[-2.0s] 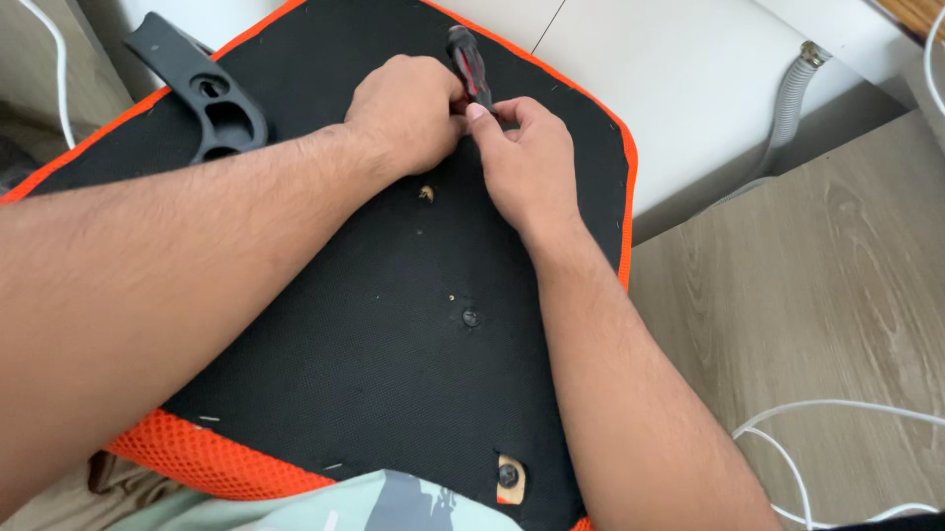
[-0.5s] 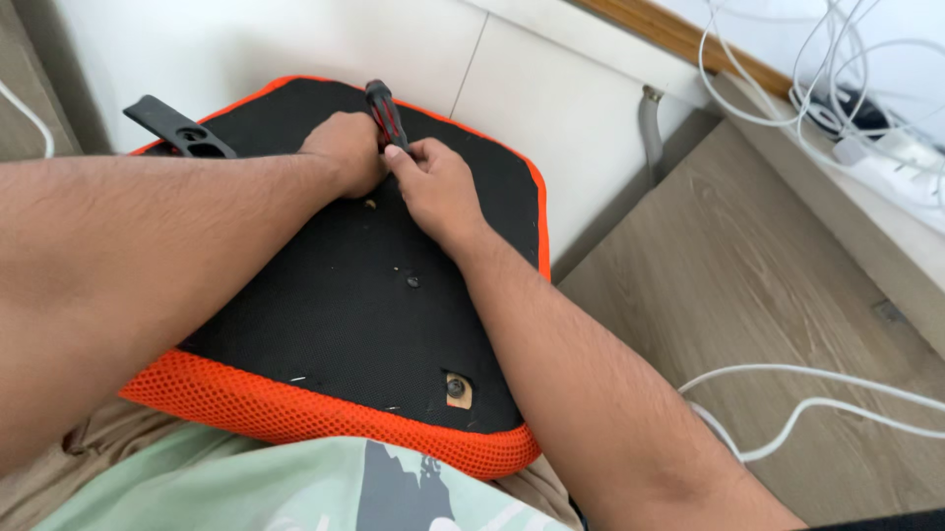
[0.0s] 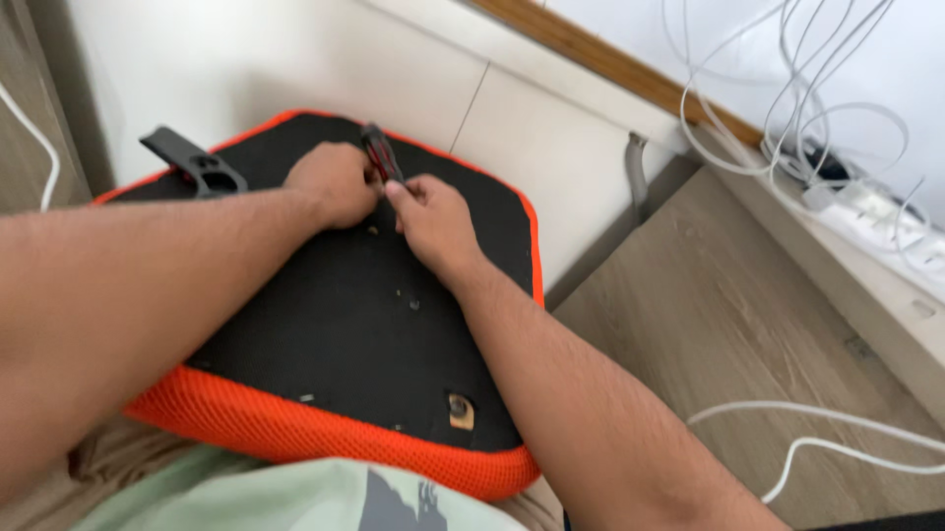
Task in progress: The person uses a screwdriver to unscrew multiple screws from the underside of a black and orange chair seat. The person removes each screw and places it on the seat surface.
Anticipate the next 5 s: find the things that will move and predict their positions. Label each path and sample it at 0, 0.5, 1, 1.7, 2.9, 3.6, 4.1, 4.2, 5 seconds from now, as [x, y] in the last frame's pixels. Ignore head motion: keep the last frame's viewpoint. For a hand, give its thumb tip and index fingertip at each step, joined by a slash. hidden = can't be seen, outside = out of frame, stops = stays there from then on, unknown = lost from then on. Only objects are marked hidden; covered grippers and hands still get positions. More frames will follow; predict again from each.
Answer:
red and black screwdriver: [382, 159] [402, 151] [415, 131] [408, 146] [423, 154] [453, 126] [405, 169] [404, 173] [407, 181]
left hand: [377, 191]/[370, 189] [387, 184]/[372, 189] [400, 179]/[385, 186] [385, 177]/[375, 184] [390, 187]/[392, 182] [399, 197]/[395, 194] stops
right hand: [390, 186]/[396, 201] [405, 168]/[404, 187] [416, 150]/[410, 172] [393, 167]/[404, 182] [400, 179]/[412, 180] [451, 133]/[433, 150] [412, 189]/[418, 165] [410, 190]/[415, 165] [403, 189]/[409, 163]

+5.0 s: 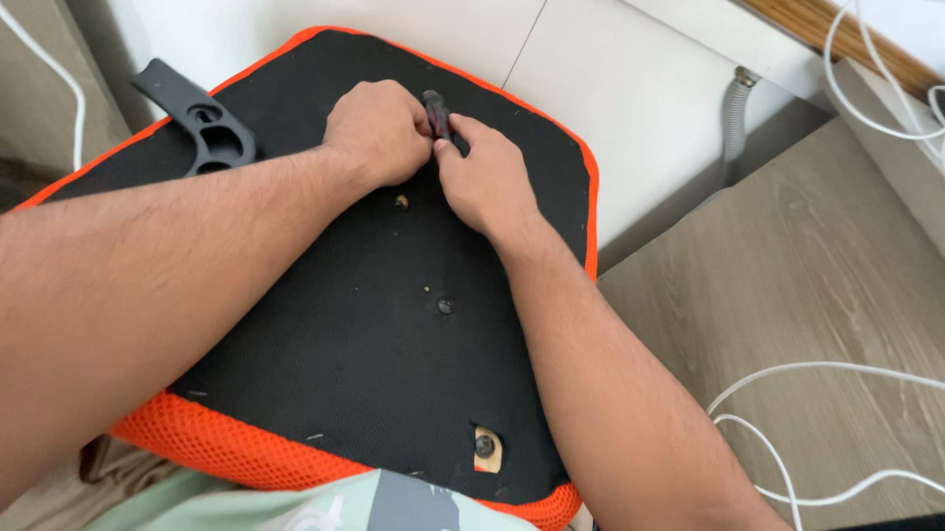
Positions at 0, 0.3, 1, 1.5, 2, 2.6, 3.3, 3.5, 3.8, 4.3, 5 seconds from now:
red and black screwdriver: [440, 121] [472, 78] [438, 125] [438, 127] [459, 102] [443, 125] [486, 79] [440, 127] [440, 126] [442, 128] [518, 57]
right hand: [434, 133]/[443, 96] [463, 115]/[487, 76] [434, 143]/[433, 99] [434, 147]/[432, 101] [459, 136]/[462, 103] [443, 146]/[448, 112] [487, 109]/[498, 69] [444, 156]/[445, 125] [443, 154]/[448, 121] [442, 148]/[450, 116] [490, 76]/[506, 56]

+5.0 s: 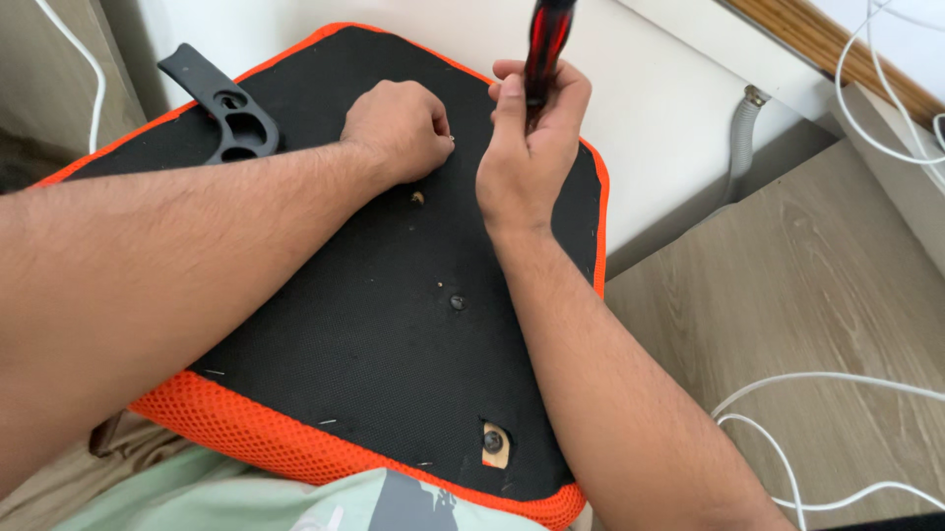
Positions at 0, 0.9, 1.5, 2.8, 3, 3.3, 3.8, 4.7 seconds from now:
red and black screwdriver: [542, 62] [474, 117] [471, 129] [482, 105] [464, 139] [489, 106] [469, 138] [468, 141]
right hand: [514, 78]/[530, 61] [456, 117]/[479, 69] [462, 143]/[476, 105] [471, 134]/[496, 88] [448, 152]/[463, 110] [480, 126]/[501, 94] [457, 154]/[468, 125] [459, 165]/[479, 126]

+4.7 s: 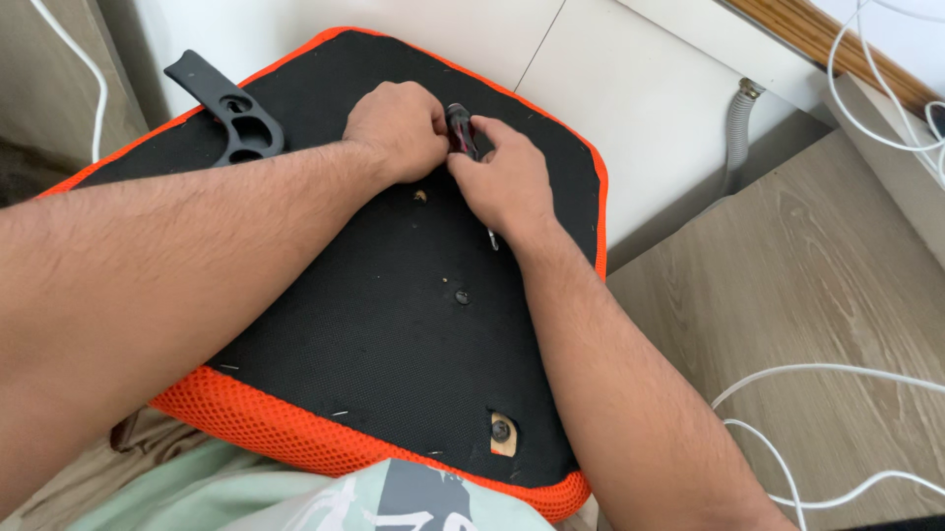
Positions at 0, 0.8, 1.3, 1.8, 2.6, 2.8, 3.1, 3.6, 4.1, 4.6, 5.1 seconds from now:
red and black screwdriver: [467, 137] [502, 89] [492, 90] [558, 67] [529, 84] [516, 86] [512, 90] [511, 93] [555, 43] [469, 83] [487, 64]
left hand: [440, 143]/[438, 146] [436, 147]/[438, 144] [440, 148]/[437, 144] [445, 147]/[446, 129] [458, 154]/[448, 147] [458, 151]/[448, 146] [452, 145]/[443, 142] [449, 140]/[441, 140] [446, 136]/[441, 132] [455, 144]/[440, 143] [447, 146]/[440, 142]
right hand: [458, 162]/[478, 123] [491, 107]/[509, 92] [483, 107]/[505, 88] [536, 85]/[578, 61] [515, 91]/[544, 74] [503, 96]/[534, 80] [497, 99]/[528, 83] [499, 99]/[529, 83] [521, 82]/[587, 33] [472, 109]/[485, 77] [478, 92]/[499, 60]

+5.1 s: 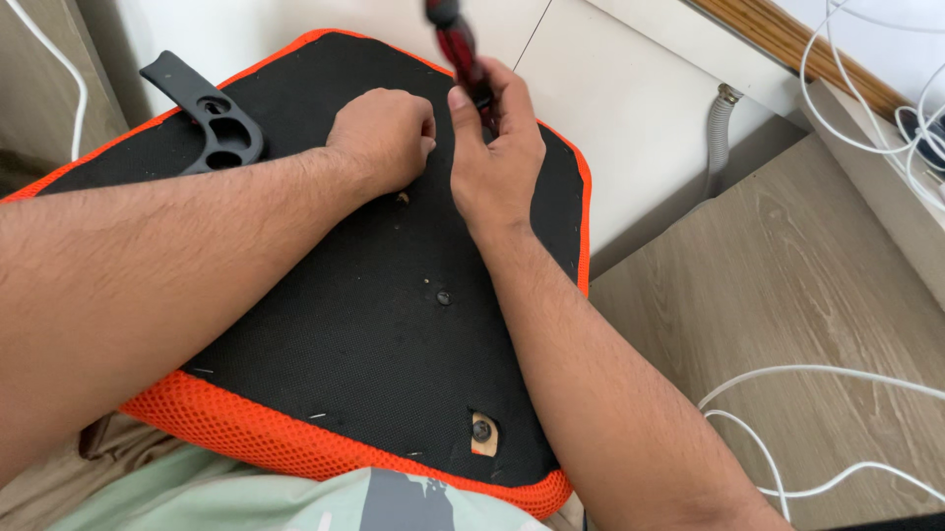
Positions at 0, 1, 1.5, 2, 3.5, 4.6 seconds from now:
red and black screwdriver: [467, 65] [529, 72] [521, 68] [522, 69] [560, 99] [564, 111]
left hand: [429, 147]/[422, 143] [431, 145]/[430, 123] [430, 148]/[435, 109] [428, 140]/[439, 133] [439, 154]/[434, 144] [431, 141]/[434, 143]
right hand: [458, 93]/[478, 60] [493, 82]/[508, 63] [487, 84]/[504, 56] [485, 84]/[497, 64] [534, 90]/[524, 94] [545, 97]/[532, 101]

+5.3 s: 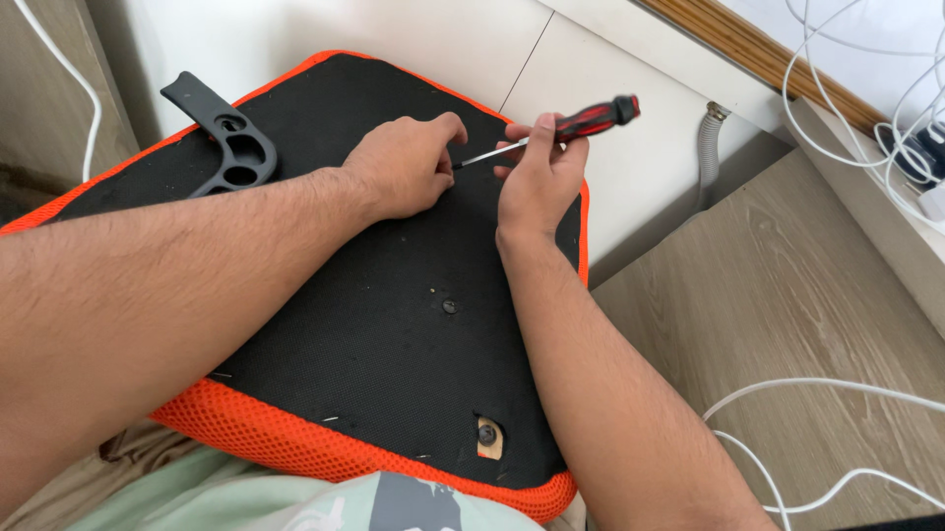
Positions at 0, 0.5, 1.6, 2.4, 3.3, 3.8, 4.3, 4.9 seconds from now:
red and black screwdriver: [573, 127] [555, 104] [521, 90] [519, 93] [544, 92] [527, 88] [529, 90] [521, 95]
left hand: [445, 177]/[455, 142] [449, 178]/[454, 154] [452, 179]/[455, 153] [452, 176]/[462, 152] [454, 180]/[447, 167] [452, 173]/[452, 162] stops
right hand: [549, 116]/[543, 118] [523, 110]/[538, 91] [489, 104]/[511, 74] [488, 110]/[504, 101] [512, 103]/[510, 96] [492, 109]/[494, 95] [502, 113]/[501, 84] [478, 108]/[486, 99]

